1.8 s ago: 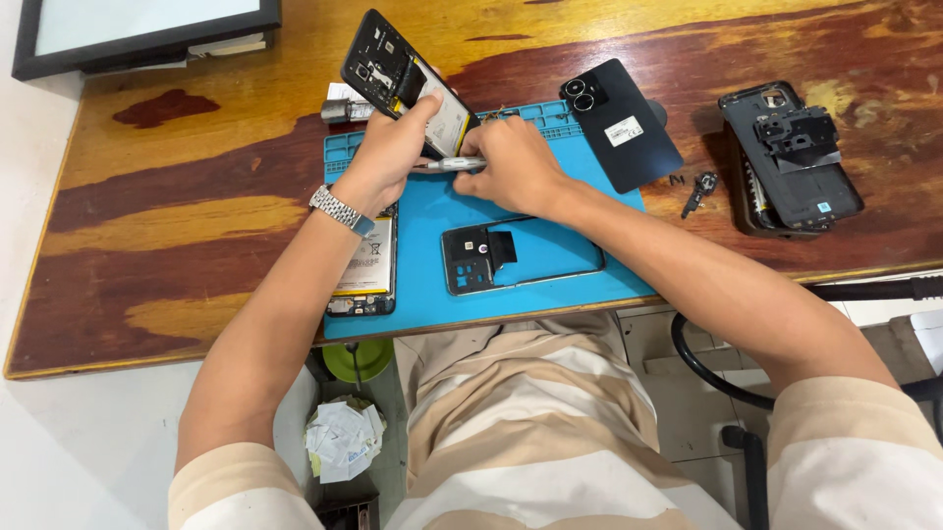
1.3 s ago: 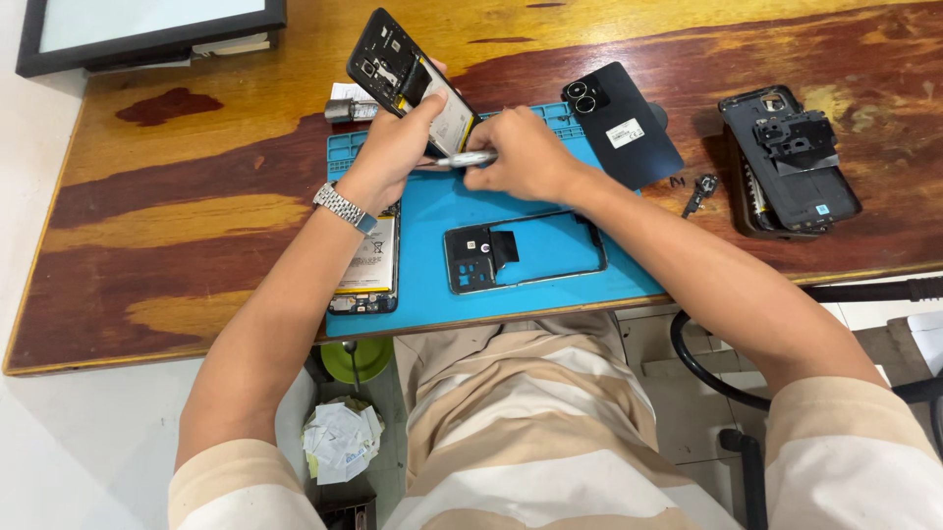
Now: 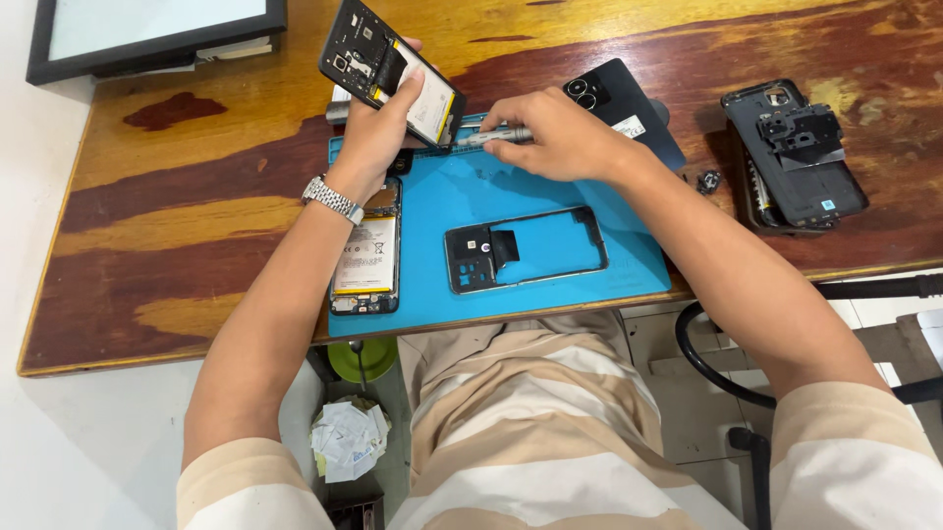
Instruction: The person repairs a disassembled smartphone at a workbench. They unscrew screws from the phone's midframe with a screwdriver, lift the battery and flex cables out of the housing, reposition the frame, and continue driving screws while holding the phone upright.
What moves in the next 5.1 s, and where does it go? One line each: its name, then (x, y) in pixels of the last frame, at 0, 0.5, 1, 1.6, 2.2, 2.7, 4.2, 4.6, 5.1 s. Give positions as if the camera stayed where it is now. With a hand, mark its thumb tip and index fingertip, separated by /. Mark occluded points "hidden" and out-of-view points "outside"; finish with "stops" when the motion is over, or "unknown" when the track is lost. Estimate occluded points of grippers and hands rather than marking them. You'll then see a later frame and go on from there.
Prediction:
opened black smartphone with exposed battery: (395, 78) (396, 76) (396, 78) (397, 80) (394, 85) (398, 91) (401, 109) (402, 109) (407, 124)
silver precision screwdriver: (497, 137) (495, 138) (493, 140) (499, 140) (492, 124) (490, 166) (502, 94) (494, 98) (505, 104)
left hand: (423, 62)/(424, 33) (424, 63)/(422, 35) (435, 67)/(425, 40) (450, 99)/(428, 42) (447, 106)/(424, 40) (421, 62)/(436, 40) (427, 76)/(412, 6) (435, 84)/(416, 4) (437, 100)/(433, 26)
right hand: (490, 149)/(487, 133) (485, 150)/(489, 136) (487, 162)/(495, 111) (487, 161)/(500, 113) (496, 140)/(498, 120) (498, 179)/(469, 160) (493, 93)/(489, 71) (485, 101)/(481, 76) (492, 109)/(489, 86)

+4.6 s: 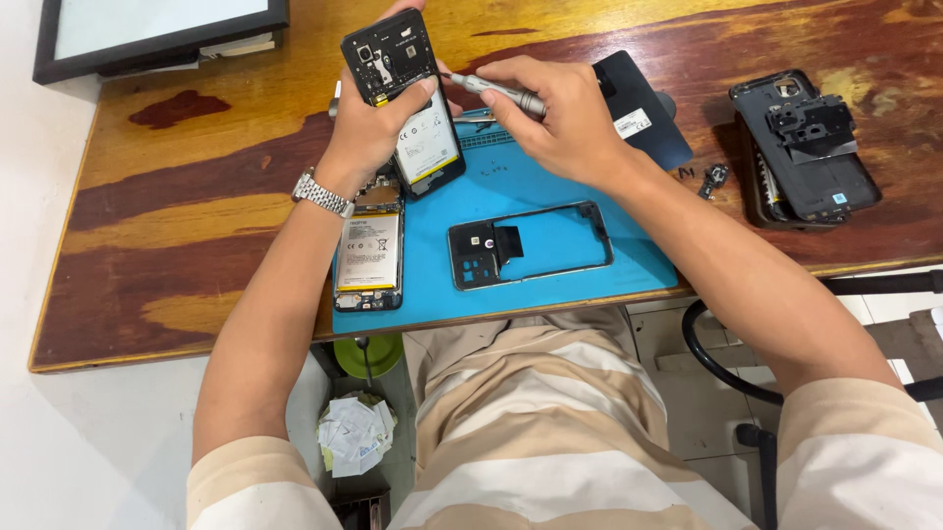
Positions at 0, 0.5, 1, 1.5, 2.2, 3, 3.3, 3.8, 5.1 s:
opened black smartphone with exposed battery: (405, 105) (410, 119) (419, 137) (418, 135) (416, 137) (422, 140) (439, 150) (451, 155) (419, 130)
silver precision screwdriver: (498, 93) (509, 98) (503, 112) (503, 106) (503, 104) (505, 96) (499, 108) (503, 115) (500, 121)
left hand: (439, 79)/outside (441, 95)/(436, 20) (425, 124)/(446, 45) (423, 125)/(449, 37) (420, 130)/(451, 36) (427, 133)/(454, 37) (456, 157)/(466, 49) (475, 172)/(484, 57) (418, 115)/(456, 45)
right hand: (490, 95)/(486, 71) (496, 103)/(494, 80) (488, 114)/(499, 105) (490, 119)/(504, 76) (496, 111)/(505, 73) (493, 119)/(497, 93) (470, 124)/(465, 125) (478, 128)/(477, 126) (508, 142)/(496, 119)

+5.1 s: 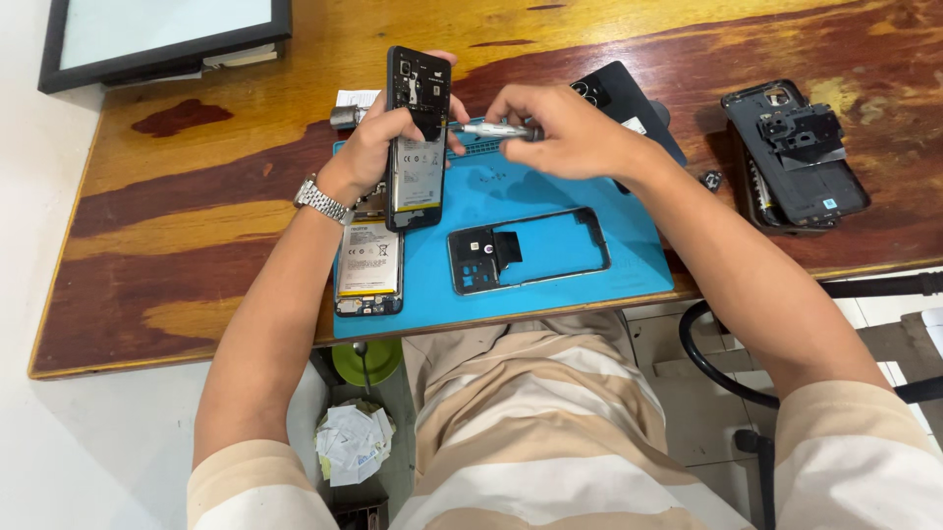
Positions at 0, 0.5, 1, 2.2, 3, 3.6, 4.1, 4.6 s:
left hand: (417, 123)/(454, 56) (422, 124)/(457, 55) (422, 123)/(459, 57) (419, 79)/(470, 67) (422, 81)/(471, 67) (433, 132)/(460, 66) stops
right hand: (506, 150)/(494, 127) (488, 127)/(476, 107) (491, 123)/(480, 102) (497, 136)/(515, 78) (497, 139)/(516, 80) (488, 142)/(494, 83) (495, 128)/(508, 113) (493, 127)/(506, 106)

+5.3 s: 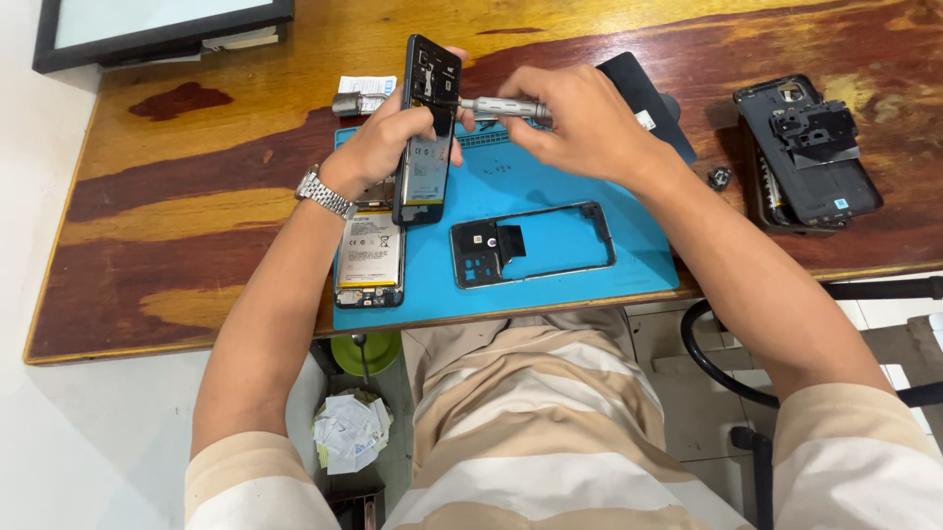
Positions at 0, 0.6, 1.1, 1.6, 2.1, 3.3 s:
left hand: (431, 124)/(463, 53) (433, 128)/(469, 55) (439, 129)/(468, 51) (451, 121)/(464, 36) (393, 72)/(447, 28) (394, 65)/(452, 47)
right hand: (510, 122)/(506, 97) (496, 121)/(498, 106) (491, 124)/(489, 106) (495, 121)/(511, 90) (491, 118)/(510, 104) (497, 134)/(504, 77)

